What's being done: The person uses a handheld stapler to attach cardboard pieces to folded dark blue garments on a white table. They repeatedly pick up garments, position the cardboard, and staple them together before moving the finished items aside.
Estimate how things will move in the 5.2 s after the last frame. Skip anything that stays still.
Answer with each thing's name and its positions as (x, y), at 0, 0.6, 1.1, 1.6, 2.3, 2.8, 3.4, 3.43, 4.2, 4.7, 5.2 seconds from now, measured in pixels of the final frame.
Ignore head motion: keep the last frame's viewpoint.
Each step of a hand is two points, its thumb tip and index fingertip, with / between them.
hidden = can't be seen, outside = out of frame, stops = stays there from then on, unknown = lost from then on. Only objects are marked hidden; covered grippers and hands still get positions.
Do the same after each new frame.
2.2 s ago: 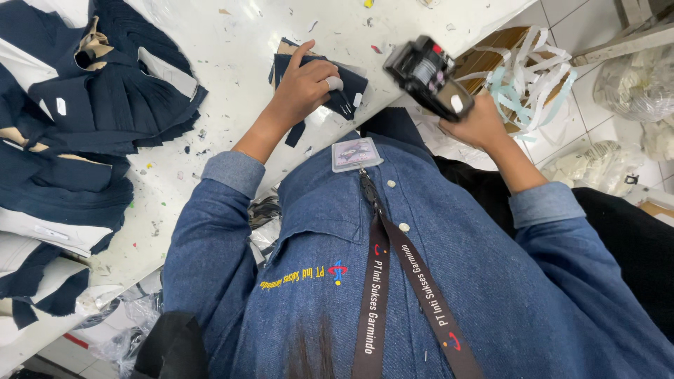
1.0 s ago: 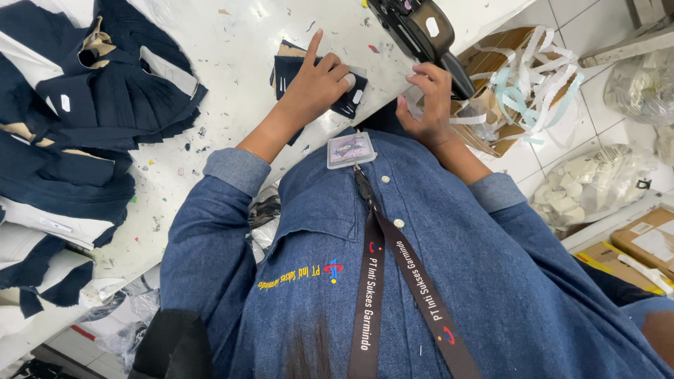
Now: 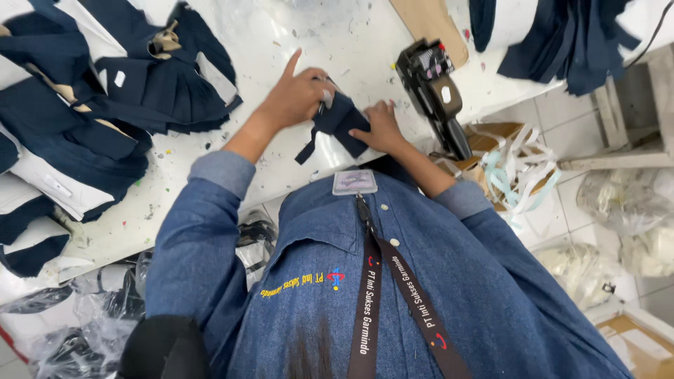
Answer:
black handheld label gun: (432, 84) (432, 84) (432, 84) (432, 84) (432, 84) (432, 84) (432, 84) (432, 84) (399, 151) (397, 142) (415, 136)
small stack of navy fabric pieces: (340, 119) (349, 141) (310, 131) (305, 120) (333, 136) (336, 133) (332, 128) (331, 128) (321, 131) (318, 126) (321, 126)
left hand: (319, 102)/(323, 107) (358, 146)/(335, 131) (301, 140)/(288, 121) (285, 96)/(310, 85) (380, 126)/(361, 123) (356, 147)/(352, 142) (348, 134)/(340, 138) (348, 135)/(341, 134) (346, 133)/(334, 139) (327, 131)/(344, 121) (320, 124)/(330, 126)
right hand: (351, 136)/(366, 123) (354, 136)/(373, 127) (325, 128)/(339, 110) (328, 143)/(327, 118) (438, 133)/(480, 105) (439, 108)/(437, 82) (434, 109)/(448, 71) (431, 112)/(456, 72) (430, 168)/(429, 161) (425, 159)/(428, 153) (427, 155)/(438, 151)

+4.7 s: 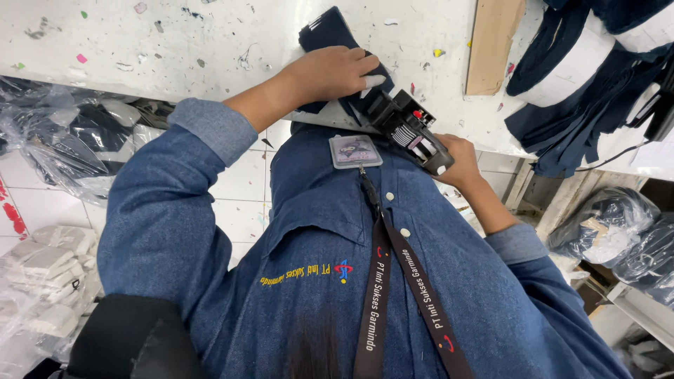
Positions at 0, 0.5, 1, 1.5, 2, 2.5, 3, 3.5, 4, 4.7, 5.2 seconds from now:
black handheld label gun: (409, 131) (427, 131) (400, 107) (423, 120) (406, 110) (416, 113) (420, 112) (429, 115) (420, 111) (439, 113) (419, 104)
left hand: (351, 75)/(378, 77) (347, 61)/(357, 72) (349, 66)/(369, 71) (343, 63)/(364, 72) (348, 59)/(356, 71) (359, 66)/(365, 72) (356, 60)/(369, 72) (355, 64)/(359, 78) (358, 68)/(368, 76) (350, 73)/(361, 82) (352, 70)/(370, 74)
right hand: (423, 163)/(428, 159) (424, 159)/(436, 161) (420, 150)/(427, 151) (430, 156)/(441, 158) (434, 152)/(422, 146) (429, 160)/(439, 155) (430, 154)/(441, 153) (439, 158)/(446, 152) (436, 153)/(446, 146) (449, 152)/(461, 140) (446, 142)/(455, 134)

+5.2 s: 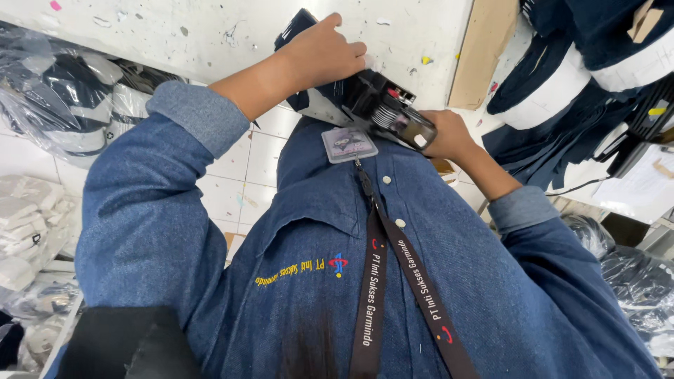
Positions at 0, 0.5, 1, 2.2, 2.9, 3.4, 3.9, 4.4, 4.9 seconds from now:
black handheld label gun: (388, 108) (404, 112) (409, 121) (401, 116) (399, 117) (394, 114) (412, 121) (389, 115) (433, 86)
small stack of navy fabric pieces: (321, 59) (321, 64) (321, 66) (316, 67) (316, 69) (318, 67) (321, 68) (318, 70) (329, 80)
left hand: (331, 64)/(349, 71) (329, 53)/(334, 67) (328, 72)/(342, 79) (341, 69)/(341, 85) (346, 70)/(345, 80) (350, 63)/(350, 81) (351, 67)/(346, 84) (338, 54)/(342, 79) (297, 42)/(307, 33)
right hand: (417, 150)/(427, 144) (424, 147)/(429, 140) (422, 152)/(431, 145) (417, 152)/(426, 144) (428, 149)/(436, 141) (424, 145)/(434, 140) (444, 157)/(444, 144) (420, 148)/(430, 144) (436, 134)/(452, 133)

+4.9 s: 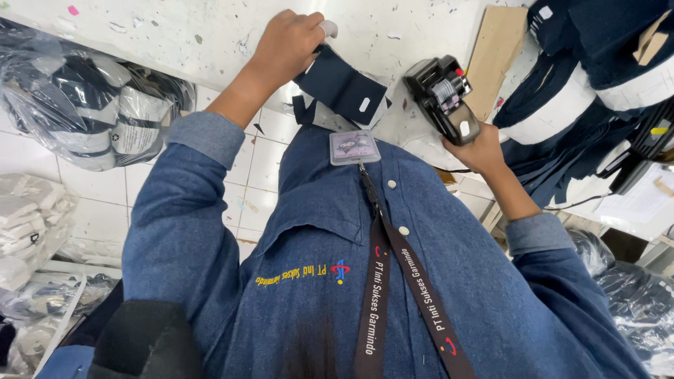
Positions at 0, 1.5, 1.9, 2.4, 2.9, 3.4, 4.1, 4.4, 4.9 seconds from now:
black handheld label gun: (442, 97) (446, 80) (446, 80) (446, 80) (447, 80) (448, 78) (435, 103) (406, 138) (401, 131)
small stack of navy fabric pieces: (341, 87) (327, 90) (329, 88) (334, 94) (341, 92) (346, 94) (333, 84) (326, 82) (325, 78)
left hand: (311, 49)/(322, 41) (345, 86)/(332, 66) (339, 118)/(334, 98) (347, 130)/(341, 109) (364, 103)/(350, 115) (340, 107)/(353, 94) (340, 96)/(336, 105) (336, 86)/(338, 103) (337, 85)/(350, 95)
right hand: (444, 144)/(461, 144) (356, 92)/(356, 94) (349, 109)/(352, 110) (354, 109)/(388, 77) (434, 125)/(469, 98) (468, 117)/(476, 112) (442, 148)/(448, 145) (427, 172)/(437, 164) (417, 165)/(425, 157)

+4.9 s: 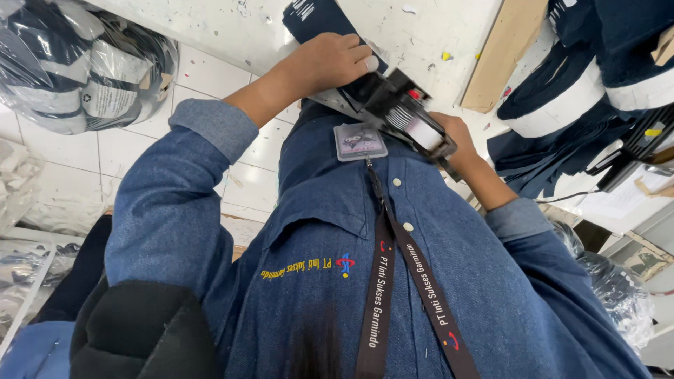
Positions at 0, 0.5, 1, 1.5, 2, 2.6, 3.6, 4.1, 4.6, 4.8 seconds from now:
black handheld label gun: (406, 114) (415, 120) (413, 119) (405, 115) (421, 121) (417, 122) (424, 119) (438, 111) (429, 127) (423, 135)
small stack of navy fabric pieces: (334, 48) (332, 49) (332, 47) (329, 45) (332, 47) (330, 50) (331, 51) (333, 53) (394, 59) (394, 59)
left hand: (346, 58)/(360, 71) (348, 59)/(348, 74) (355, 61)/(351, 72) (353, 55)/(354, 70) (362, 61)/(351, 80) (354, 65)/(354, 80) (356, 61)/(354, 81) (359, 67)/(349, 79) outside outside
right hand: (422, 152)/(430, 143) (428, 153)/(439, 151) (433, 160)/(447, 150) (430, 152)/(433, 140) (435, 156)/(442, 148) (431, 156)/(438, 148) (441, 153)/(456, 150) (442, 150)/(457, 151) (434, 154)/(446, 158) (441, 159)/(449, 157)

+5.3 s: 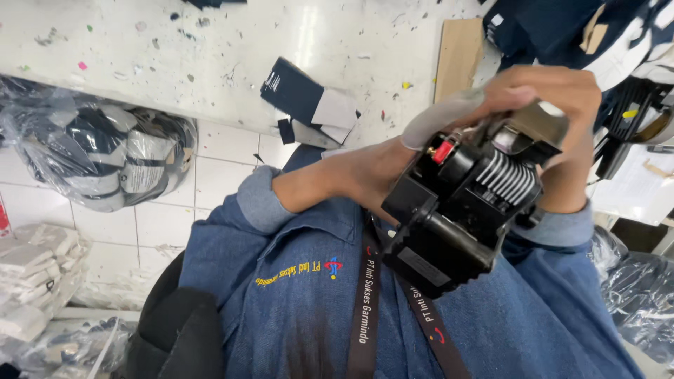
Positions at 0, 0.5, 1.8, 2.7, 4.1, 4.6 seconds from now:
black handheld label gun: (469, 200) (458, 121) (442, 119) (447, 173) (420, 58) outside
small stack of navy fabric pieces: (310, 101) (310, 101) (310, 101) (310, 101) (313, 82) outside
left hand: (443, 228)/(487, 117) (440, 158)/(429, 85) (422, 154)/(407, 93) (430, 203)/(425, 126) (291, 115)/(292, 79) outside
right hand: (517, 172)/(494, 110) (513, 131)/(497, 111) (492, 109)/(477, 133) (498, 162)/(467, 154) (423, 62)/(434, 59) outside

